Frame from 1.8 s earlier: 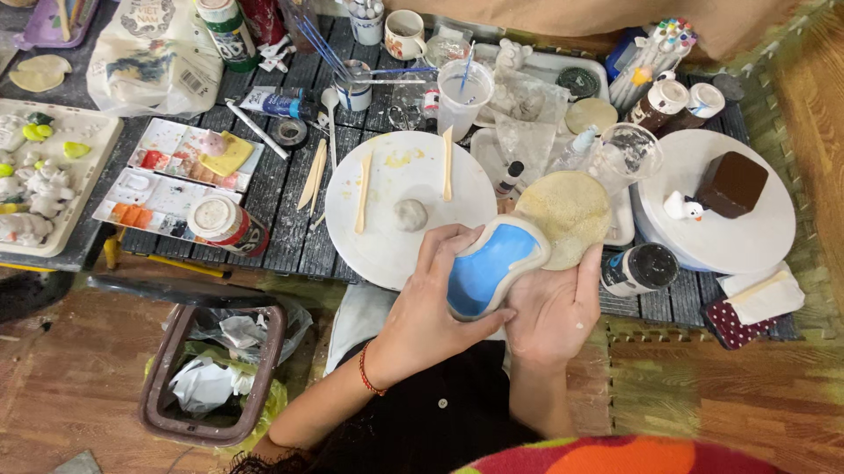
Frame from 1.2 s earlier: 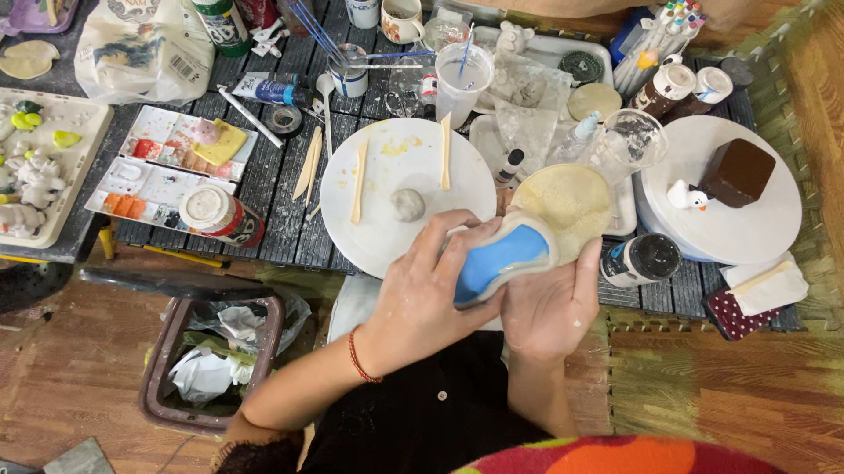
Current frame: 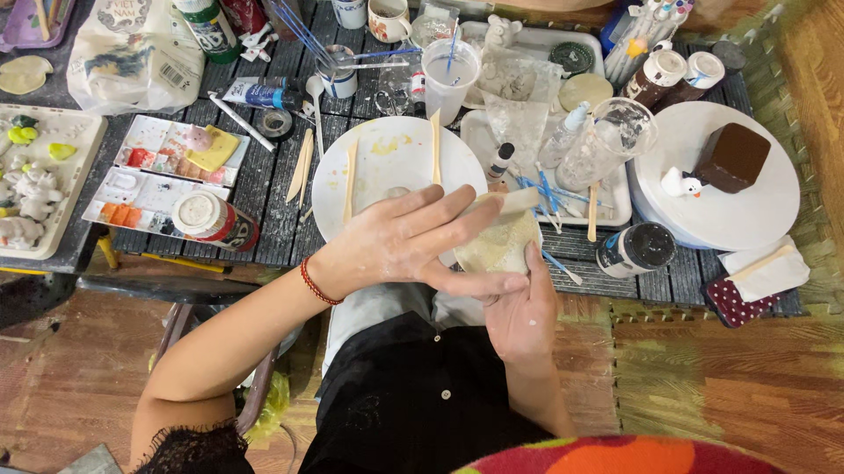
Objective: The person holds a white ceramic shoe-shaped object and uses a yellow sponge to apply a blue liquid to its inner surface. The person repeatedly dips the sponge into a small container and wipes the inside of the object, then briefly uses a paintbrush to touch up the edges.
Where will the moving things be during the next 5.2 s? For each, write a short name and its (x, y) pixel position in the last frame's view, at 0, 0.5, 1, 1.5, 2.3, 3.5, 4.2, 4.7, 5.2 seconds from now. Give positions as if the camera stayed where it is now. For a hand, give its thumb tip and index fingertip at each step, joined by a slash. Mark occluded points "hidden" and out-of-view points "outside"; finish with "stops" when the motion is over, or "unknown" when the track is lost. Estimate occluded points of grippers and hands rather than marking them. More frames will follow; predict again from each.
shoe-shaped ceramic dish with blue interior: (496, 213) (485, 218) (481, 217) (476, 216) (422, 213) (346, 160) (356, 163) (347, 151) (344, 168)
round yellow sponge: (500, 248) (502, 250) (512, 256) (499, 244) (507, 241) (442, 197) stops
blue paintbrush with orange bristles: hidden hidden hidden hidden hidden (483, 37) (473, 40) (459, 36) (508, 47)
left hand: (451, 223)/(529, 285) (472, 278)/(488, 210) (453, 230)/(507, 262) (446, 221)/(515, 262) (418, 239)/(409, 232) (362, 185)/(300, 117) (373, 190)/(308, 119) (366, 175)/(281, 107) (369, 195)/(279, 165)
right hand: (537, 247)/(505, 218) (539, 250)/(515, 219) (509, 279)/(520, 257) (501, 265)/(506, 234) (515, 238)/(539, 205) (482, 28)/(487, 26) (459, 41)/(463, 35) (447, 23)/(455, 27) (580, 67)/(561, 61)

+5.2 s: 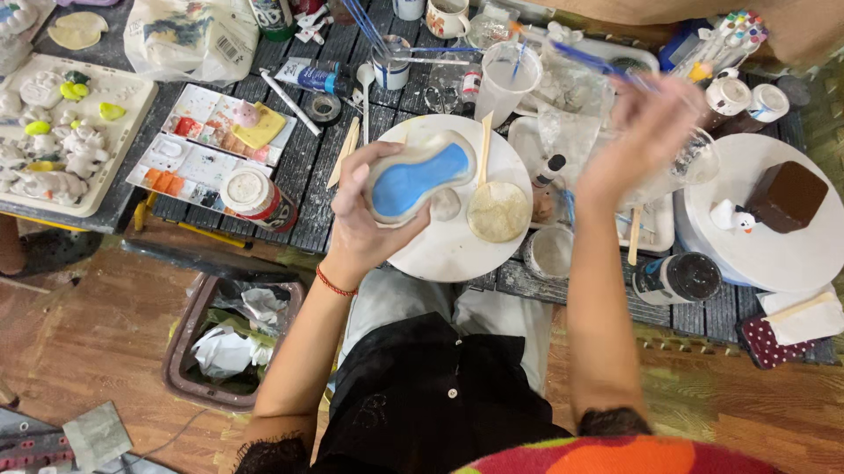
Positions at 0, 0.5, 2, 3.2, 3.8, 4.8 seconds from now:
shoe-shaped ceramic dish with blue interior: (419, 175) (456, 210) (424, 206) (412, 244) (436, 246) (439, 258)
blue paintbrush with orange bristles: (596, 63) (559, 255) (536, 237) (486, 270) (457, 278) (476, 308)
left hand: (433, 202)/(364, 168) (452, 235)/(447, 222) (425, 237)/(409, 179) (425, 268)/(352, 205) (447, 274)/(374, 197) (444, 294)/(368, 200)
right hand: (675, 94)/(651, 84) (621, 278)/(611, 265) (583, 288)/(590, 270) (521, 302)/(521, 285) (493, 317)/(500, 301) (541, 315)/(522, 310)

